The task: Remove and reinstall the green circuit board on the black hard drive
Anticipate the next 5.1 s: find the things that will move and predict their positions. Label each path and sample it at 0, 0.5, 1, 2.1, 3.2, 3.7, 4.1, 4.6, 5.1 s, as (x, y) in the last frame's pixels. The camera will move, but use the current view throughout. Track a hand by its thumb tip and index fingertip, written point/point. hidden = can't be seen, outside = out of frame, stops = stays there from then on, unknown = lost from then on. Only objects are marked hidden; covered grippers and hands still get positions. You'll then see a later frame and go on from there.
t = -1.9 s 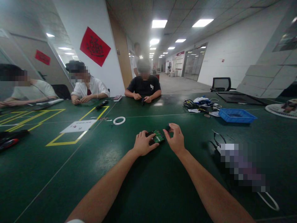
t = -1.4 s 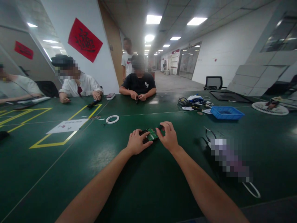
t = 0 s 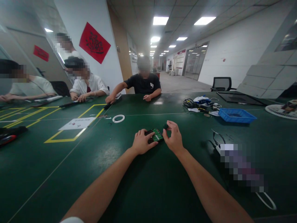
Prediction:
black hard drive: (153, 136) (152, 136) (153, 137) (152, 136) (151, 137) (151, 136) (151, 137) (147, 137) (147, 137)
dark green-handled screwdriver: (166, 127) (166, 127) (165, 128) (165, 127) (164, 128) (164, 128) (173, 126) (173, 127) (171, 131)
left hand: (157, 143)/(154, 132) (157, 143)/(154, 132) (157, 143)/(154, 132) (157, 143)/(154, 132) (157, 142)/(154, 132) (157, 142)/(154, 132) (156, 140)/(152, 130) (109, 137)/(108, 137) (111, 136)/(112, 137)
right hand: (165, 130)/(167, 122) (165, 131)/(166, 123) (163, 131)/(167, 123) (164, 131)/(166, 123) (163, 131)/(166, 122) (162, 132)/(165, 123) (170, 128)/(174, 120) (172, 128)/(173, 120) (169, 131)/(170, 128)

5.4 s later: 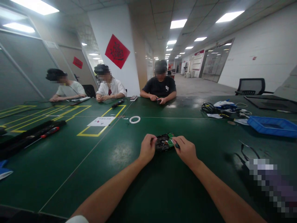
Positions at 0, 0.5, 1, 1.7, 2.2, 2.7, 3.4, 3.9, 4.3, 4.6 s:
green circuit board: (171, 140) (171, 140) (171, 140) (171, 140) (171, 140) (171, 140) (171, 140) (171, 140) (172, 140) (171, 146)
dark green-handled screwdriver: (177, 146) (171, 153) (172, 153) (176, 150) (178, 146) (171, 144) (171, 147) (178, 142) (190, 138) (188, 139)
left hand: (155, 138)/(156, 139) (163, 142)/(164, 145) (164, 144)/(167, 145) (169, 150)/(173, 142) (167, 154)/(163, 137) unknown
right hand: (174, 142)/(171, 139) (168, 148)/(163, 144) (169, 148)/(165, 144) (173, 144)/(172, 143) (176, 144)/(175, 143) (170, 144)/(169, 143) (170, 146)/(170, 145) (176, 141)/(176, 141) (186, 135)/(187, 137) (185, 137)/(186, 140)

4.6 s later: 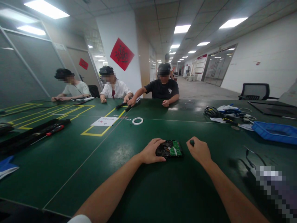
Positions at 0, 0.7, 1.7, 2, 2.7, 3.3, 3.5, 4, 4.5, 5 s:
green circuit board: (175, 149) (173, 150) (170, 152) (169, 150) (167, 149) (169, 153) stops
dark green-handled screwdriver: (192, 142) (197, 153) (192, 147) (196, 134) (191, 135) (182, 138) stops
left hand: (165, 161)/(166, 140) (157, 146)/(156, 136) (178, 163)/(168, 143) (174, 159)/(169, 144) (167, 161)/(169, 145) (168, 166)/(172, 150) stops
right hand: (188, 140)/(190, 143) (186, 143)/(184, 141) (191, 140)/(186, 138) (193, 135)/(195, 129) (186, 139)/(193, 129) (179, 141)/(183, 131) stops

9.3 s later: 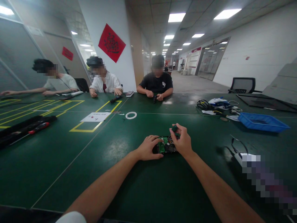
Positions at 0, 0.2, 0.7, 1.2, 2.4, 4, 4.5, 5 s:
black hard drive: (166, 145) (166, 145) (166, 145) (167, 145) (168, 145) (112, 130) (117, 131) (124, 132)
green circuit board: (162, 145) (162, 145) (162, 145) (162, 145) (161, 146) (107, 127) (115, 127) (122, 127)
dark green-handled screwdriver: (174, 129) (173, 129) (174, 128) (176, 129) hidden (177, 148) stops
left hand: (162, 158)/(164, 141) (162, 158)/(163, 141) (162, 158)/(164, 140) (162, 158)/(164, 141) (162, 157)/(164, 140) (106, 118)/(115, 121) unknown
right hand: (172, 132)/(176, 123) (172, 132)/(175, 123) (174, 131)/(176, 123) (174, 132)/(175, 124) (175, 151)/(172, 133) (171, 135)/(170, 135) stops

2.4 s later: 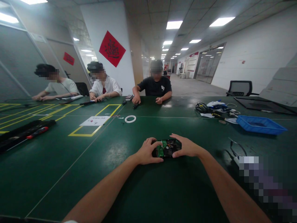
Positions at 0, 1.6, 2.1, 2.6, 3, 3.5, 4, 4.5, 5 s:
black hard drive: (167, 149) (111, 134) (117, 135) (123, 136) (129, 137) (172, 150) (184, 155) (184, 153) (177, 156)
green circuit board: (161, 149) (106, 131) (114, 131) (121, 130) (121, 130) (121, 130) (121, 130) (121, 130) (124, 129)
dark green-handled screwdriver: hidden (176, 152) (177, 151) (178, 152) (173, 151) (187, 151) (201, 158) (203, 162) (200, 165)
left hand: (162, 161)/(163, 143) (105, 122)/(114, 125) unknown
right hand: (175, 154)/(171, 136) (170, 139)/(169, 139) (171, 138)/(170, 138) (170, 140)/(170, 140) (165, 151)/(166, 149) (177, 138)/(175, 137) (184, 138)/(183, 139) (186, 138)/(189, 143) (182, 140)/(186, 149)

